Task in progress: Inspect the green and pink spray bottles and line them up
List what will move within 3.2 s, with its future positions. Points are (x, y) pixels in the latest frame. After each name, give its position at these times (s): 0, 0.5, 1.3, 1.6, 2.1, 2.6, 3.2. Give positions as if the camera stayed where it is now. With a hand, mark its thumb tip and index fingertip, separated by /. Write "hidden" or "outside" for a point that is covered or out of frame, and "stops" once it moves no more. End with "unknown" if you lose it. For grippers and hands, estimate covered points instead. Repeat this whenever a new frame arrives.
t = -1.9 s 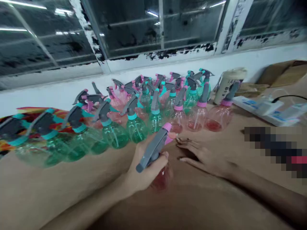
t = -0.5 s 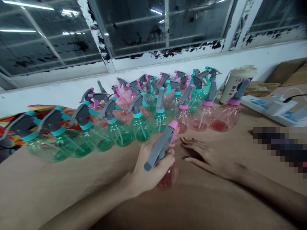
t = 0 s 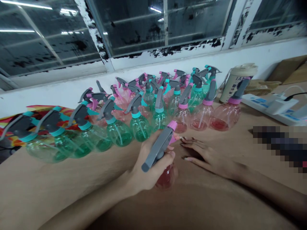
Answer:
left hand: (172, 151)/(173, 144) (170, 150)/(170, 148) (171, 150)/(172, 146) (169, 149)/(171, 150) (169, 151)/(167, 151) (169, 150)/(174, 150) (167, 149)/(168, 151)

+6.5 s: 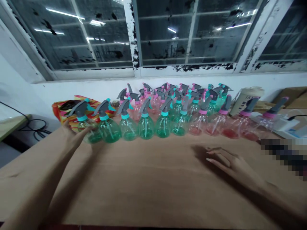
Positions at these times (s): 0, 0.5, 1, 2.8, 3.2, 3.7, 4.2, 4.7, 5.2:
green spray bottle: hidden (75, 127) (139, 147) (189, 151) stops
right hand: (212, 162)/(208, 156) (222, 163)/(216, 157) (220, 174)/(213, 157) (205, 154)/(199, 143) (207, 148)/(202, 144) (211, 142)/(207, 144) (210, 142)/(206, 141) (208, 148)/(201, 136) (206, 154)/(200, 140)

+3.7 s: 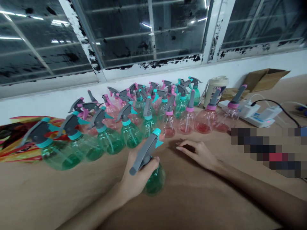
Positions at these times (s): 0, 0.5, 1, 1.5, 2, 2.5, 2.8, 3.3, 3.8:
left hand: (156, 157)/(162, 145) (156, 158)/(163, 148) (157, 156)/(163, 142) (158, 156)/(163, 141) (157, 156)/(163, 150) (157, 158)/(163, 147) (159, 159)/(165, 140) (159, 158)/(165, 141) (158, 156)/(162, 149)
right hand: (180, 148)/(178, 150) (181, 148)/(177, 146) (178, 156)/(173, 142) (177, 163)/(172, 146) (178, 162)/(172, 146) (181, 157)/(173, 143) stops

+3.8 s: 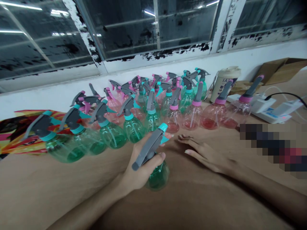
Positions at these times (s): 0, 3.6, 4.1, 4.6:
green spray bottle: (155, 164) hidden (27, 152) (27, 152)
right hand: (186, 152)/(178, 140) (191, 156)/(187, 150) (184, 157)/(181, 149) (186, 155)/(181, 147)

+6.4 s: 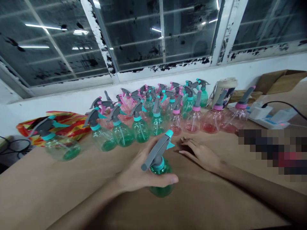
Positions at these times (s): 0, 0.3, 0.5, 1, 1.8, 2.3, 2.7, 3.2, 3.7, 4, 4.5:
green spray bottle: (159, 171) (161, 170) (161, 168) (158, 161) stops
left hand: (175, 179)/(170, 133) (173, 158)/(179, 143) (167, 154)/(176, 142) (163, 148)/(173, 141) (163, 148)/(171, 142) (163, 146)/(169, 144) (162, 147)/(169, 140) (163, 147)/(170, 139) unknown

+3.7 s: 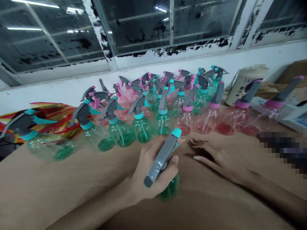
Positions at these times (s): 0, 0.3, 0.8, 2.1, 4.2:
green spray bottle: (166, 174) (166, 173) (165, 174) (165, 175) (61, 150)

